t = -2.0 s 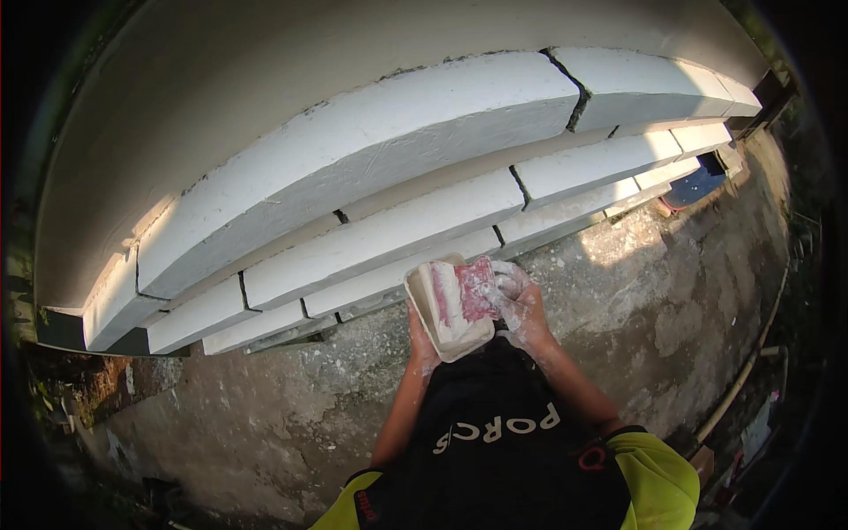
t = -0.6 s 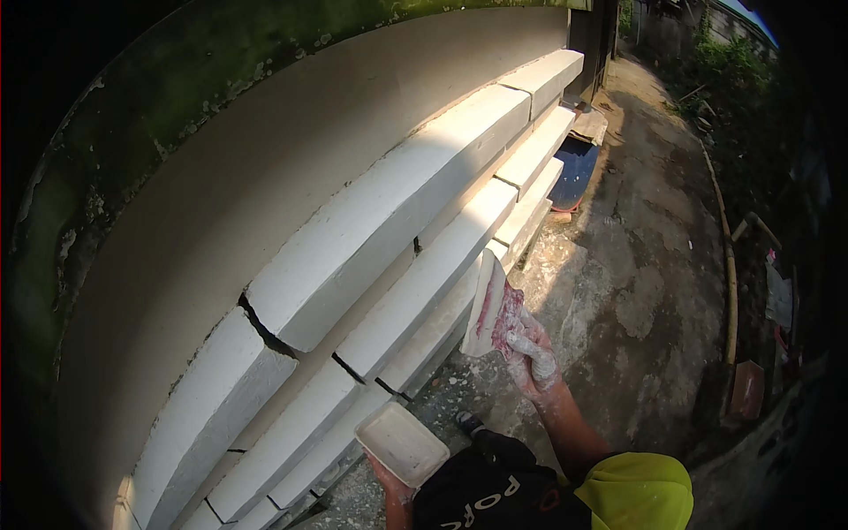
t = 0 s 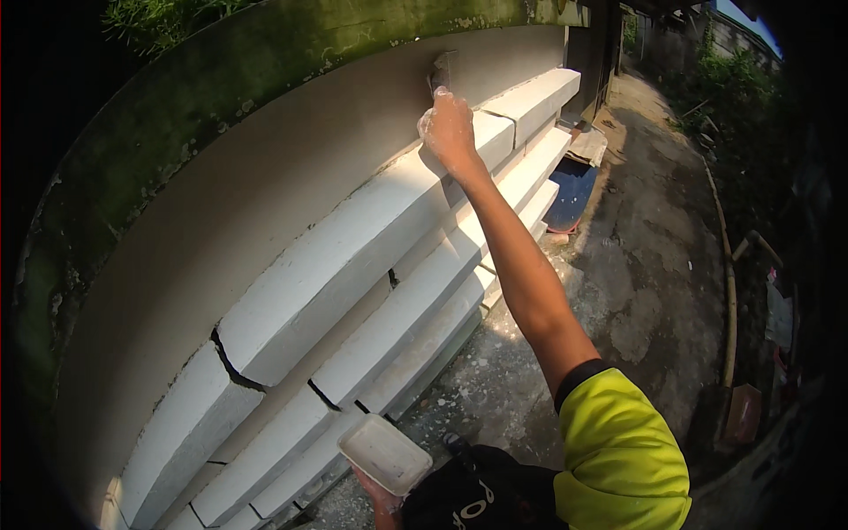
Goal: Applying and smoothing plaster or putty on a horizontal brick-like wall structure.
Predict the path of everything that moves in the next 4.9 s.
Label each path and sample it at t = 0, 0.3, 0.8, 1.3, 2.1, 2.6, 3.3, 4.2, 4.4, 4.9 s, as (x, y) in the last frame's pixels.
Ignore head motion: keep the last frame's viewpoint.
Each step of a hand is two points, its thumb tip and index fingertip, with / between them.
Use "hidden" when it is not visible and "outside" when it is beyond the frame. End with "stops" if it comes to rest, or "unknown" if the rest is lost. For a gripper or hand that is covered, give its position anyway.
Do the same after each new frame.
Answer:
white rectangular plastic tub: (386, 454) (383, 461) (385, 461) hidden hidden hidden (383, 456) (391, 442) (387, 426) (392, 451)
red plaster-covered putty scraper: (439, 79) (435, 109) (364, 149) (371, 157) (428, 88) (427, 90) (319, 161) (422, 377) (402, 423) (371, 466)
right hand: (440, 120)/(437, 94) (445, 143)/(444, 97) (394, 182)/(381, 128) (401, 187)/(387, 141) (422, 135)/(422, 103) (427, 138)/(425, 108) (377, 175)/(358, 139) (438, 388)/(439, 354) (421, 430)/(417, 391) (396, 485)/(382, 462)

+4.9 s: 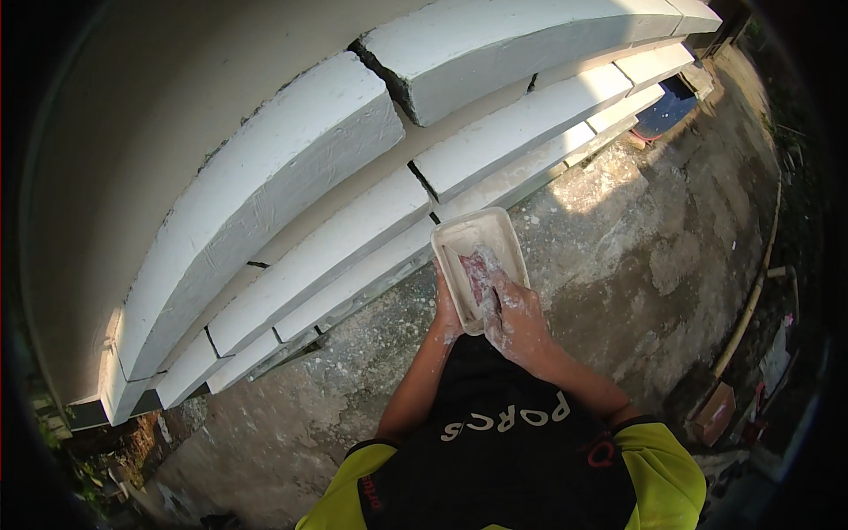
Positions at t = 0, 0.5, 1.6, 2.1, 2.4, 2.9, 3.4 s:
white rectangular plastic tub: (481, 268) (463, 272) (490, 255) (482, 266) (473, 270) (459, 277) (455, 278)
red plaster-covered putty scraper: (474, 274) (491, 255) (515, 236) (553, 222) (665, 21) outside outside
left hand: (431, 260)/(466, 247) (416, 262)/(458, 244) (446, 250)/(476, 231) (438, 260)/(467, 238) (427, 269)/(459, 244) (414, 277)/(443, 250) (408, 279)/(440, 255)
right hand: (496, 305)/(492, 271) (505, 267)/(504, 235) (531, 241)/(523, 207) (570, 230)/(549, 197) (673, 45)/(677, 24) outside outside

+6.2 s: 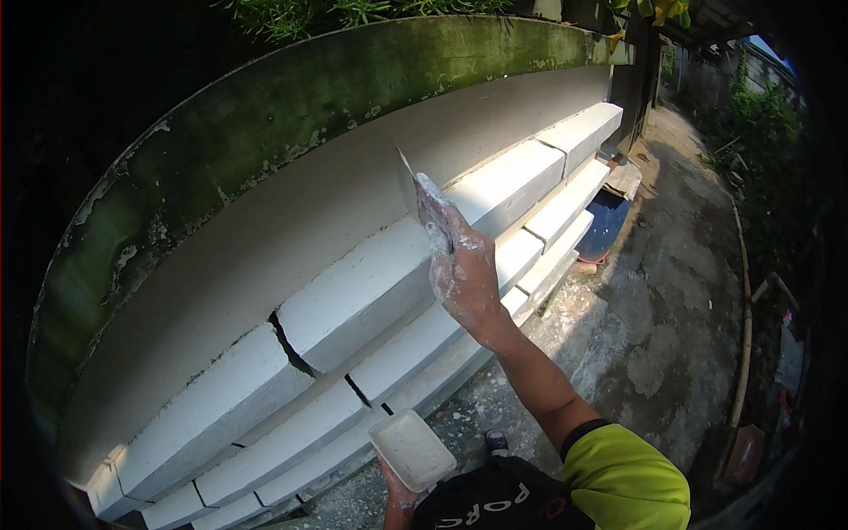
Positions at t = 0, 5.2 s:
red plaster-covered putty scraper: (420, 196) (607, 101)
right hand: (442, 246)/(439, 196) (604, 113)/(608, 99)

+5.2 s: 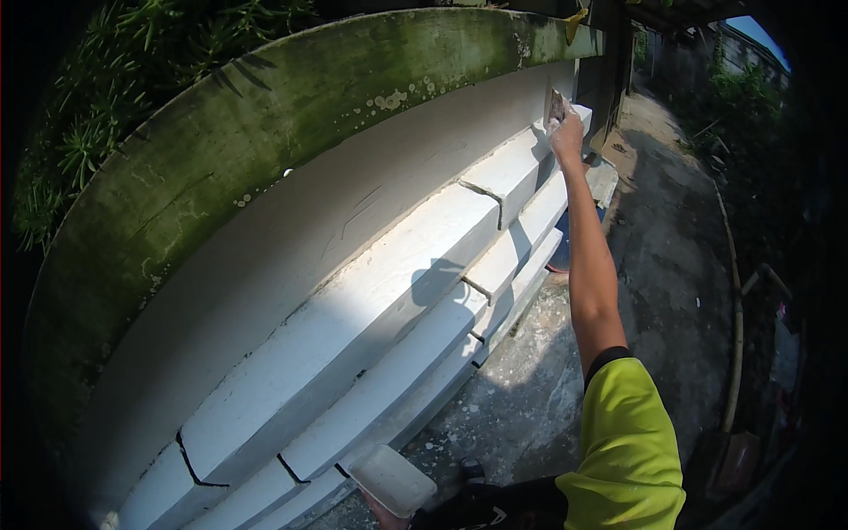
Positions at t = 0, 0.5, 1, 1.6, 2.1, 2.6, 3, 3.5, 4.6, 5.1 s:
white rectangular plastic tub: hidden hidden (394, 480) (381, 474) (404, 491) (419, 475) (419, 485) hidden (411, 468) (408, 471)
red plaster-covered putty scraper: (554, 105) (520, 119) (355, 277) (391, 481) (389, 508) (431, 469) (506, 248) (434, 167) (465, 147) (419, 167)
right hand: (551, 122)/(556, 102) (526, 142)/(526, 118) (412, 304)/(397, 268) (411, 487)/(404, 454) (407, 523)/(397, 497) (443, 471)/(436, 441) (518, 268)/(524, 234) (447, 192)/(441, 151) (482, 191)/(478, 147) (454, 196)/(442, 156)

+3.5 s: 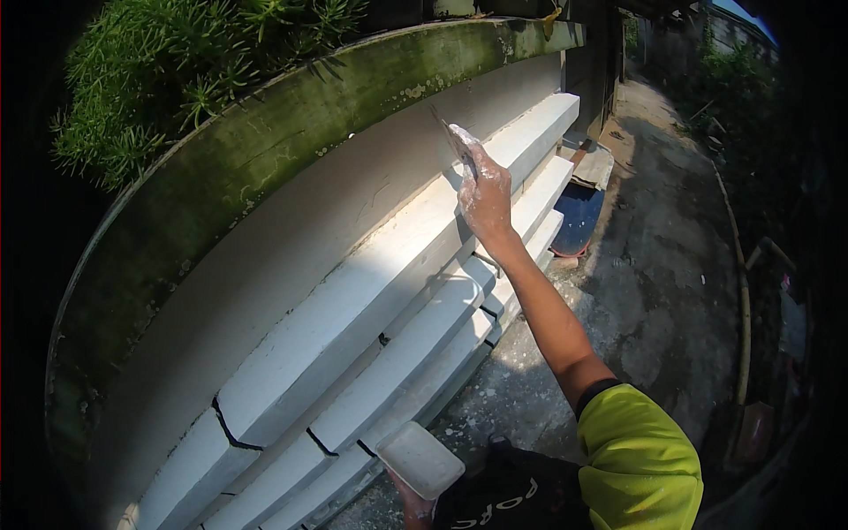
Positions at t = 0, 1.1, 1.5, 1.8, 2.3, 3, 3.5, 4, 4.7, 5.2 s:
red plaster-covered putty scraper: (456, 143) (480, 127) (443, 144) (447, 113) (486, 103) (436, 138) (474, 104) (504, 91) (432, 139) (402, 151)
right hand: (467, 164)/(461, 130) (496, 162)/(491, 126) (473, 168)/(461, 134) (443, 151)/(441, 139) (481, 136)/(483, 114) (449, 183)/(440, 161) (473, 137)/(471, 128) (500, 114)/(500, 106) (444, 180)/(441, 160) (422, 184)/(415, 163)

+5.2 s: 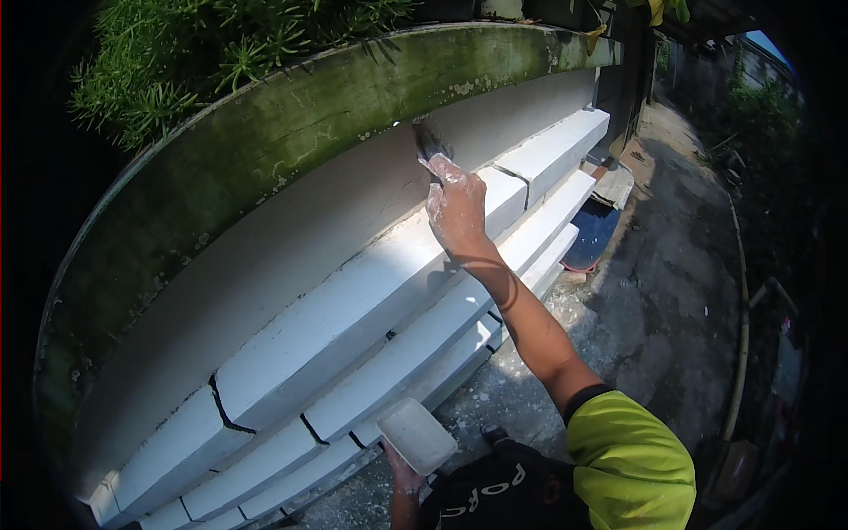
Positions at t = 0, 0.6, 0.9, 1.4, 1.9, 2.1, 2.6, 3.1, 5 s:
white rectangular plastic tub: (417, 436) (436, 409) (439, 414) (446, 409) (448, 404) (447, 400) (444, 404) (441, 408) hidden
red plaster-covered putty scraper: (429, 146) (450, 394) (437, 415) (448, 406) (473, 385) (465, 393) (449, 405) (456, 397) (510, 101)
left hand: (381, 439)/(405, 421) (393, 409)/(427, 394) (398, 409)/(432, 395) (411, 403)/(438, 392) (412, 402)/(438, 389) (413, 402)/(439, 387) (412, 406)/(434, 392) (410, 410)/(431, 398) unknown
right hand: (446, 181)/(441, 160) (470, 405)/(463, 370) (452, 430)/(446, 400) (455, 412)/(457, 387) (482, 392)/(480, 363) (479, 403)/(472, 374) (457, 416)/(454, 388) (464, 400)/(461, 380) (501, 128)/(502, 115)

